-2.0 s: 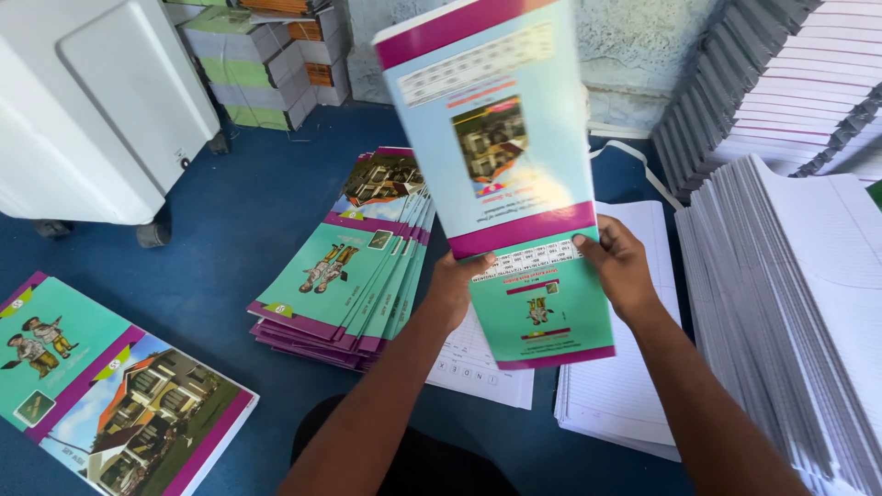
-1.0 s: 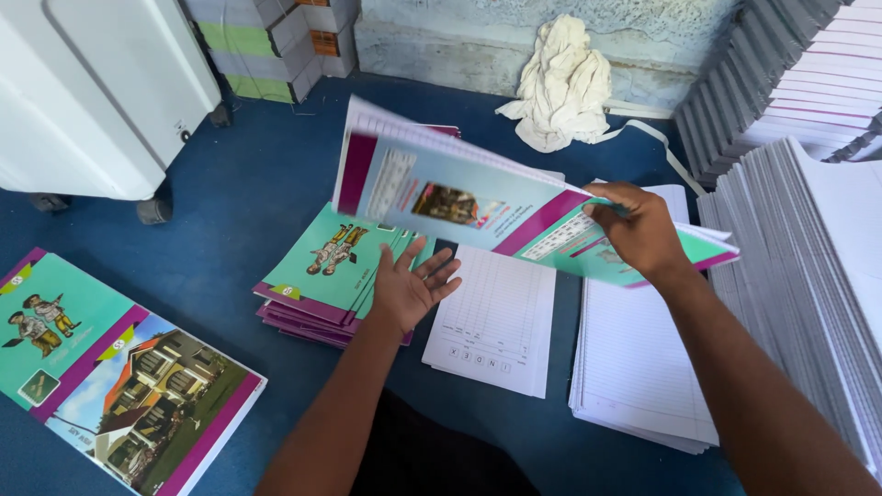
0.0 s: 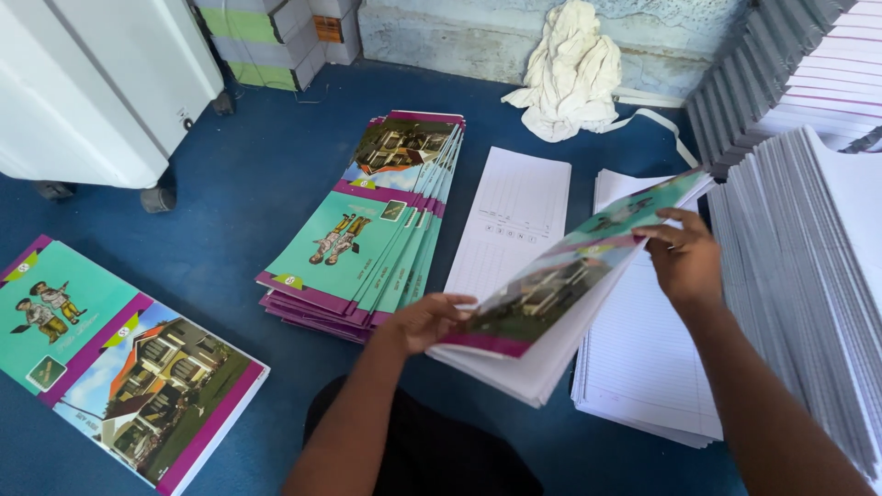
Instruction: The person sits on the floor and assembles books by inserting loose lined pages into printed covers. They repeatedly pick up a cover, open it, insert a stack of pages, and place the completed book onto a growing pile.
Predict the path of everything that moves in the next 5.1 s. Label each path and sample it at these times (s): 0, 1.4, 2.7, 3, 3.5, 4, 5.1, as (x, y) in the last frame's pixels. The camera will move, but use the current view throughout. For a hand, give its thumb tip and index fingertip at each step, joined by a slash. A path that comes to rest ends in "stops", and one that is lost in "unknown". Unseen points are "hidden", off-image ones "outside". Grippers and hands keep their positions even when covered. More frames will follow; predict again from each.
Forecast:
teal and purple covered notebook: (579, 269) (544, 276) (547, 278) (547, 280) (545, 256) (491, 203) (256, 206)
left hand: (468, 315)/(481, 303) (492, 332)/(480, 302) (505, 337)/(504, 324) (502, 341)/(501, 320) (497, 324)/(493, 290) (447, 290)/(442, 252) (249, 313)/(229, 274)
right hand: (648, 241)/(636, 229) (585, 293)/(583, 302) (584, 325)/(579, 331) (580, 336)/(579, 335) (577, 316)/(578, 308) (536, 271)/(535, 254) (330, 257)/(332, 237)

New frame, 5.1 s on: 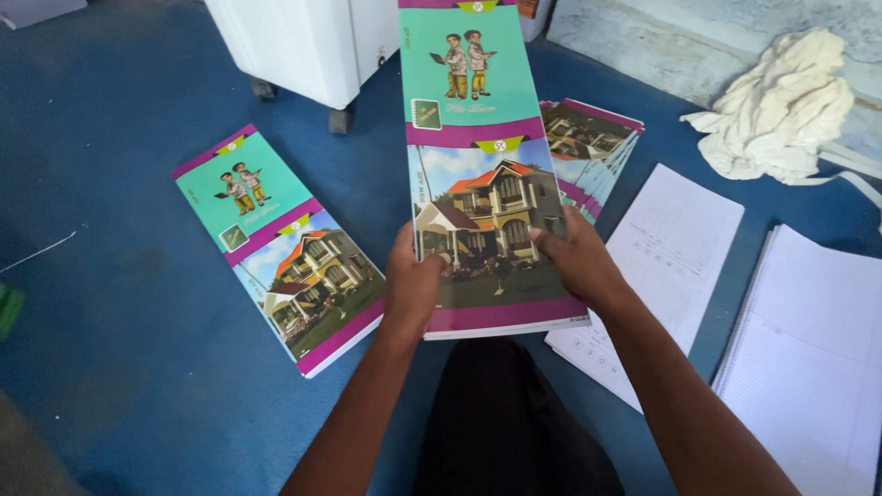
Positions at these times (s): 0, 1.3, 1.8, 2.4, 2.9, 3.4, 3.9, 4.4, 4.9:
teal and purple covered notebook: (482, 163) (282, 217) (285, 239) (287, 249) (284, 247) (283, 248) (279, 247) (269, 253) (269, 253)
left hand: (445, 258)/(434, 217) (267, 292)/(246, 268) (274, 310)/(252, 290) (274, 319)/(252, 308) (277, 319)/(242, 312) (282, 322)/(235, 312) (296, 299)/(245, 278) (406, 229)/(405, 236) (585, 268)/(580, 267)
right hand: (533, 231)/(534, 212) (357, 265)/(352, 242) (357, 283)/(352, 257) (354, 294)/(358, 270) (357, 295)/(364, 270) (360, 297)/(369, 279) (388, 243)/(385, 215) (515, 238)/(517, 212) (648, 327)/(650, 304)

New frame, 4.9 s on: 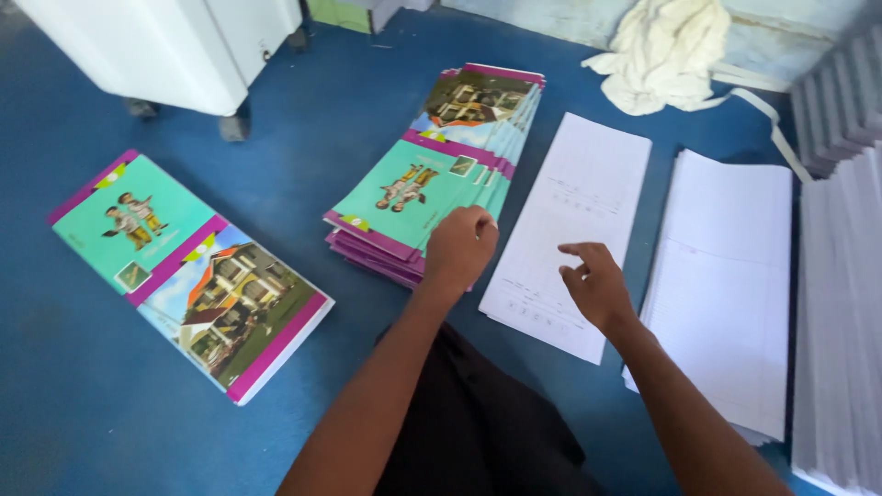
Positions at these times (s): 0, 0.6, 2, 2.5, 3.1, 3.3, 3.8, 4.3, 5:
left hand: (491, 225)/(487, 225) (561, 309)/(555, 299) (575, 321)/(570, 311) (574, 323)/(568, 312) (574, 324)/(568, 312) (575, 324)/(569, 313) (575, 329)/(570, 318) (601, 343)/(597, 338) (634, 351)/(619, 338)
right hand: (563, 270)/(562, 247) (613, 330)/(613, 311) (675, 399)/(680, 371) (673, 399)/(680, 372) (675, 399)/(680, 373) (680, 393)/(680, 379) (693, 385)/(698, 384) (754, 340)/(751, 362) (819, 337)/(798, 339)

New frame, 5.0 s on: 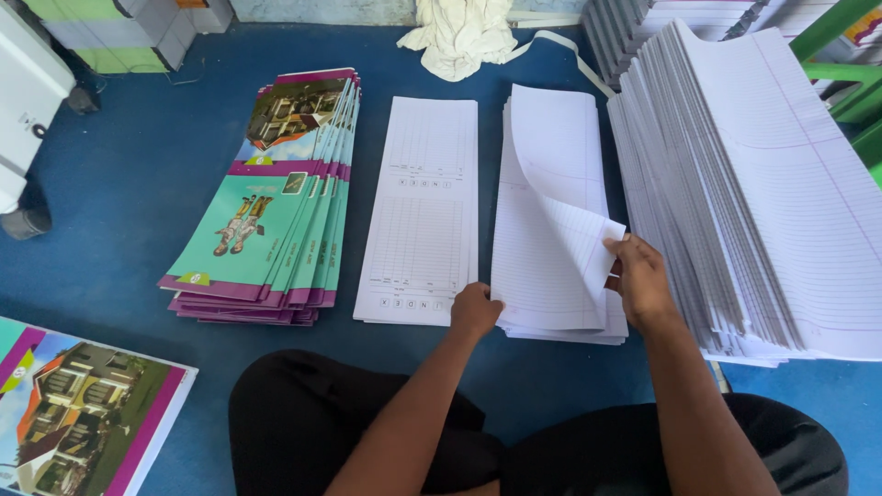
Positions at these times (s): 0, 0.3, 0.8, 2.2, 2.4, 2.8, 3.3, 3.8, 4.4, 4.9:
folded bundle of lined pages: (783, 172) (783, 172) (783, 172) (790, 176) (787, 173) (748, 164) (653, 142) (518, 180) (438, 217) (442, 232)
left hand: (501, 302)/(489, 295) (498, 302)/(491, 297) (504, 309)/(489, 290) (507, 290)/(507, 278) (509, 293)/(508, 280) (507, 287)/(505, 274) (517, 272)/(515, 265) (460, 216)/(476, 220) (405, 234)/(393, 208) (410, 262)/(403, 251)
right hand: (611, 240)/(601, 246) (635, 230)/(627, 235) (560, 278)/(573, 295) (761, 200)/(770, 190) (758, 201)/(759, 189) (745, 167)/(751, 163) (664, 112)/(677, 100) (542, 136)/(538, 126) (491, 208)/(490, 206) (481, 250)/(497, 242)

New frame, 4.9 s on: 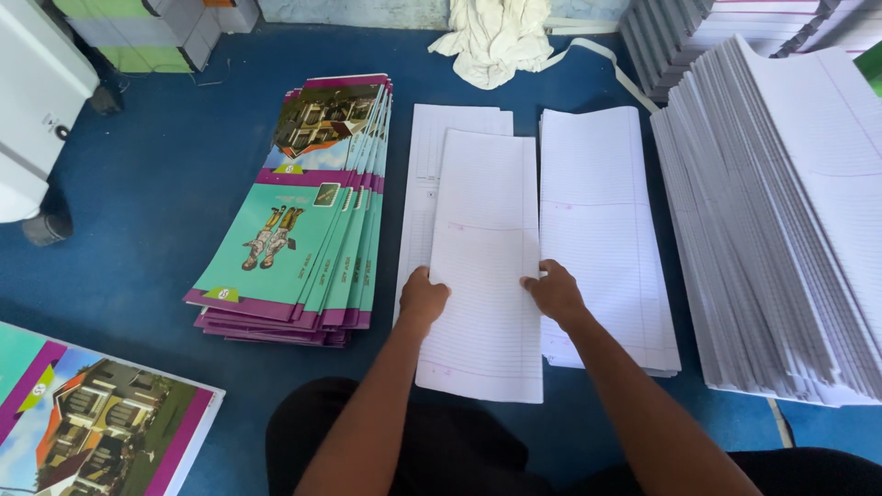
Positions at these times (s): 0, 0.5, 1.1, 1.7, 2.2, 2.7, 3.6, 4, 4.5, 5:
folded bundle of lined pages: (484, 259) (465, 224) (474, 236) stops
left hand: (446, 287)/(437, 274) (427, 256)/(419, 236) (465, 278)/(454, 256) (522, 333)/(519, 317) (540, 328)/(521, 316) (560, 317)/(550, 324) (544, 306)/(540, 303) (545, 308)/(530, 292) (549, 309)/(524, 292) (544, 306)/(522, 291)
right hand: (523, 278)/(537, 269) (538, 307)/(539, 287) (561, 360)/(559, 333) (568, 344)/(569, 337) (593, 314)/(612, 333) (644, 286)/(640, 292) (619, 299)/(619, 313) (610, 345)/(624, 317) (636, 371)/(621, 330) (619, 354)/(626, 313)

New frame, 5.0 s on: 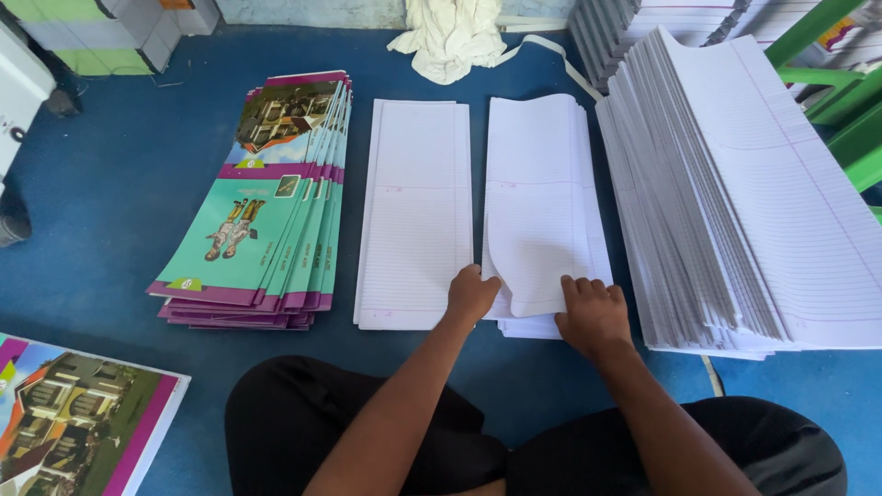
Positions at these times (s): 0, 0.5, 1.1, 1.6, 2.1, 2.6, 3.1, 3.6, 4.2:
folded lined paper sheets: (543, 209) (540, 207) (574, 200) (570, 200) (560, 203) (543, 204) (518, 209) stops
left hand: (497, 278)/(479, 267) (470, 267)/(480, 271) (505, 276)/(480, 274) (487, 266)/(473, 248) (477, 266)/(470, 237) (457, 269)/(444, 247) (445, 266)/(434, 239) (442, 270)/(429, 250) (437, 278)/(438, 274)
right hand: (565, 317)/(570, 279) (588, 266)/(596, 255) (656, 256)/(652, 249) (640, 259)/(642, 249) (611, 281)/(617, 279) (594, 297)/(590, 302) (572, 297)/(562, 307) (625, 305)/(604, 311) (643, 314)/(621, 316)

